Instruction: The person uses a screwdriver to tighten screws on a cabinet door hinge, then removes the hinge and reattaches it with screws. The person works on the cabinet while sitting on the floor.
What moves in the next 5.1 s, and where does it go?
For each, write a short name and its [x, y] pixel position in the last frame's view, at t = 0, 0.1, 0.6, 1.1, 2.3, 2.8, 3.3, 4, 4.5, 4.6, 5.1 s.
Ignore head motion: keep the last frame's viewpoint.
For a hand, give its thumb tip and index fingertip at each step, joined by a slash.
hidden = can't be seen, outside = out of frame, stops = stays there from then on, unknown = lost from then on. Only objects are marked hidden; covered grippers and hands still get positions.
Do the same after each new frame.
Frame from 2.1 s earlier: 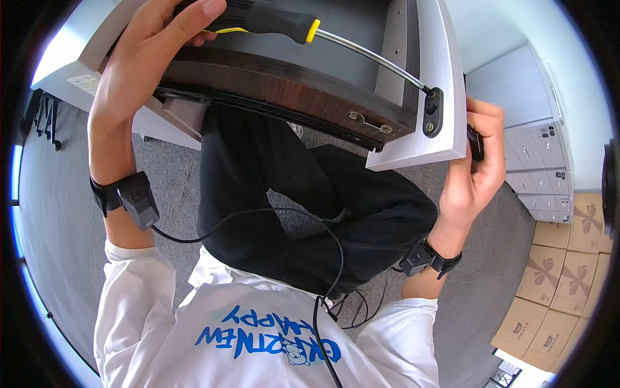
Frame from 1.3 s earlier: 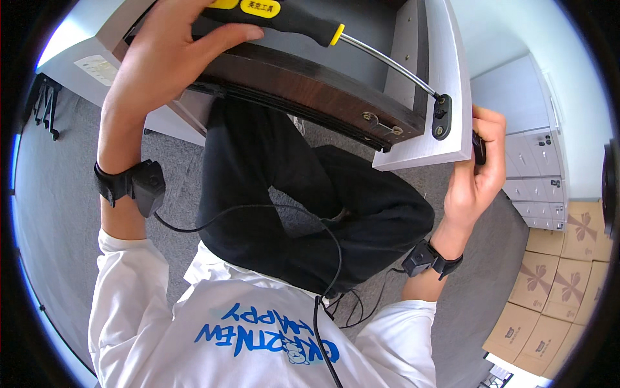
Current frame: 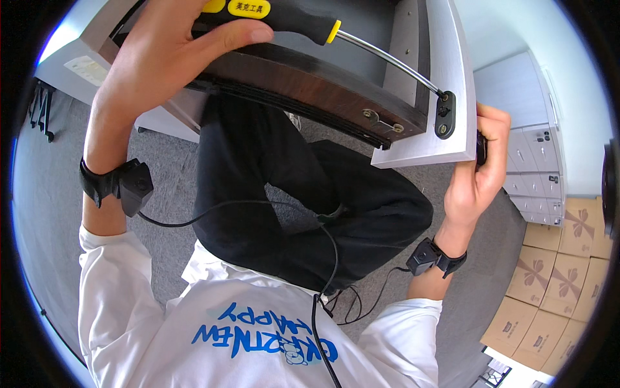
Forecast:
black and yellow screwdriver: [313, 26] [313, 26] [316, 19] [320, 14] [312, 13] [337, 12] [335, 23] [309, 32] [318, 27] [318, 26] [323, 7]
long brass screw: [445, 97] [445, 97] [446, 96] [445, 99] [448, 101] [446, 92] [453, 100] [456, 112] [457, 107] [456, 103] [455, 99]
left hand: [264, 33]/outside [261, 31]/outside [288, 5]/[266, 9] outside outside outside outside outside outside outside outside
right hand: [461, 137]/[462, 120] [461, 136]/[463, 120] [462, 136]/[463, 121] [461, 141]/[462, 127] [462, 143]/[465, 127] [468, 143]/[467, 126] [467, 145]/[469, 130] [467, 148]/[476, 140] [470, 147]/[476, 134] [471, 147]/[474, 132] [471, 146]/[475, 129]

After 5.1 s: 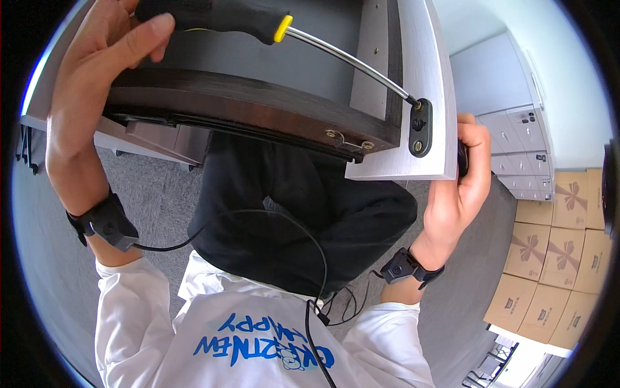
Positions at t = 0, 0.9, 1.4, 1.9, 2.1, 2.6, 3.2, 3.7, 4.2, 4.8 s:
black and yellow screwdriver: [263, 23] [268, 26] [267, 16] [253, 24] [252, 31] [260, 26] [258, 24] [266, 9] [259, 15] [262, 22]
left hand: outside outside outside outside [219, 1]/outside outside outside outside outside outside
right hand: [439, 152]/[442, 134] [443, 148]/[448, 132] [443, 146]/[446, 133] [439, 147]/[443, 134] [440, 143]/[442, 128] [439, 144]/[443, 126] [440, 147]/[444, 126] [440, 145]/[446, 127] [443, 142]/[448, 123] [447, 142]/[450, 130]

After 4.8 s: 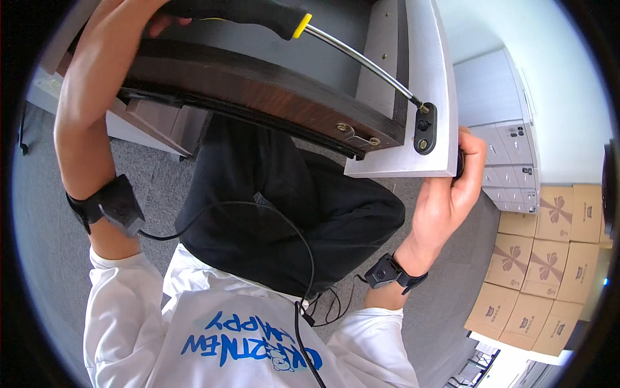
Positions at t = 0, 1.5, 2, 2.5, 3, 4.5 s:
black and yellow screwdriver: [284, 19] [294, 6] [286, 15] [234, 58] [206, 205] [142, 214]
left hand: outside outside outside [86, 61]/[109, 19] [75, 212]/[90, 138] [128, 219]/[120, 180]
right hand: [439, 148]/[442, 137] [440, 149]/[443, 138] [438, 150]/[442, 138] [435, 152]/[442, 135] [436, 118]/[450, 97] [436, 118]/[430, 102]

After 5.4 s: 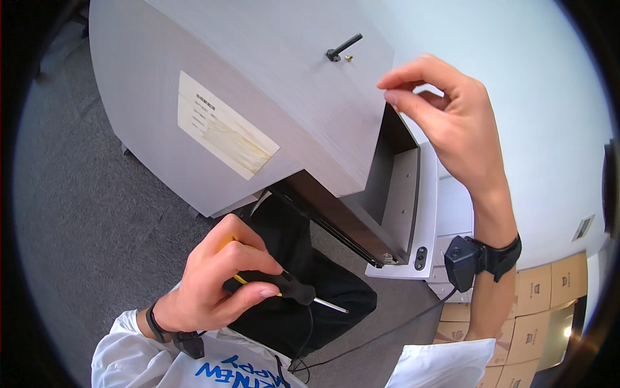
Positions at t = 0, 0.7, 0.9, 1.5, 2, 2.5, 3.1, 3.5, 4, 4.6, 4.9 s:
black and yellow screwdriver: [298, 291] [294, 287] [312, 298] [351, 256] [333, 282] [307, 300] [317, 254] [340, 238] [340, 242] [342, 212] [344, 188]
left hand: [282, 295]/[276, 268] [280, 296]/[271, 271] [286, 295]/[278, 269] [294, 268]/[292, 238] [296, 298]/[289, 275] [279, 317]/[267, 296] [274, 263]/[265, 214] [297, 251]/[290, 204] [301, 254]/[291, 205] [293, 212]/[319, 162] [295, 170]/[325, 144]
right hand: [395, 97]/[389, 93] [382, 76]/[378, 45] [453, 140]/[444, 115] [427, 280]/[442, 249] [402, 277]/[436, 247] [396, 282]/[435, 251] [396, 275]/[434, 248] [398, 273]/[435, 248] [406, 275]/[437, 247] [405, 274]/[432, 249] [405, 271]/[433, 250]

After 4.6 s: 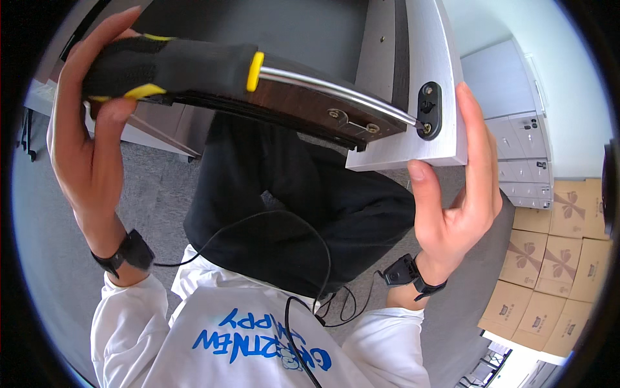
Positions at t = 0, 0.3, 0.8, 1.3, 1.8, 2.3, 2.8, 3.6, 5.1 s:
black and yellow screwdriver: [232, 68] [246, 39] [251, 33] [239, 67] [248, 53] [260, 46] [258, 42] [267, 42] [380, 72]
brass screw: [426, 128] [422, 124] [420, 129] [425, 131] [425, 130] [430, 132] [428, 129] [432, 130] [437, 114]
left hand: [122, 104]/[118, 36] [138, 59]/[158, 11] [140, 26]/[176, 5] [171, 92]/[152, 34] [152, 82]/[164, 25] [165, 58]/[191, 0] [152, 19]/outside [173, 71]/outside [221, 6]/outside
right hand: [415, 154]/[459, 91] [417, 148]/[459, 91] [413, 153]/[461, 96] [414, 152]/[463, 95] [418, 153]/[462, 94] [427, 154]/[465, 97] [423, 152]/[464, 95] [416, 156]/[470, 96] [426, 150]/[453, 91]

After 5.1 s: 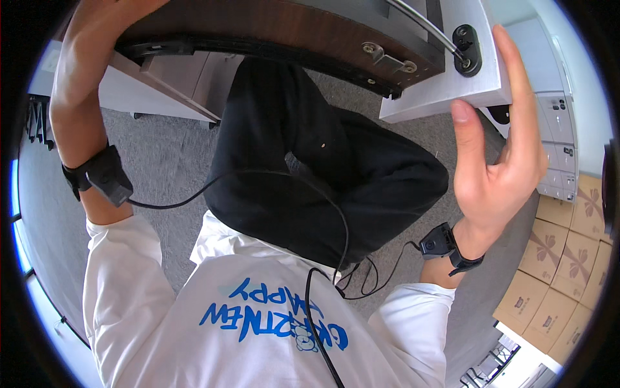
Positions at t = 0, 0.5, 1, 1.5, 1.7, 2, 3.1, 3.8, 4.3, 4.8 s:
black and yellow screwdriver: [399, 5] outside outside outside outside outside outside [396, 2] [412, 14] [407, 8]
right hand: [456, 94]/[479, 30] [458, 98]/[496, 39] [457, 98]/[497, 39] [456, 97]/[497, 38] [458, 96]/[497, 38] [458, 95]/[498, 36] [459, 96]/[500, 37] [462, 97]/[498, 39] [459, 99]/[499, 38] [337, 193]/[333, 191]

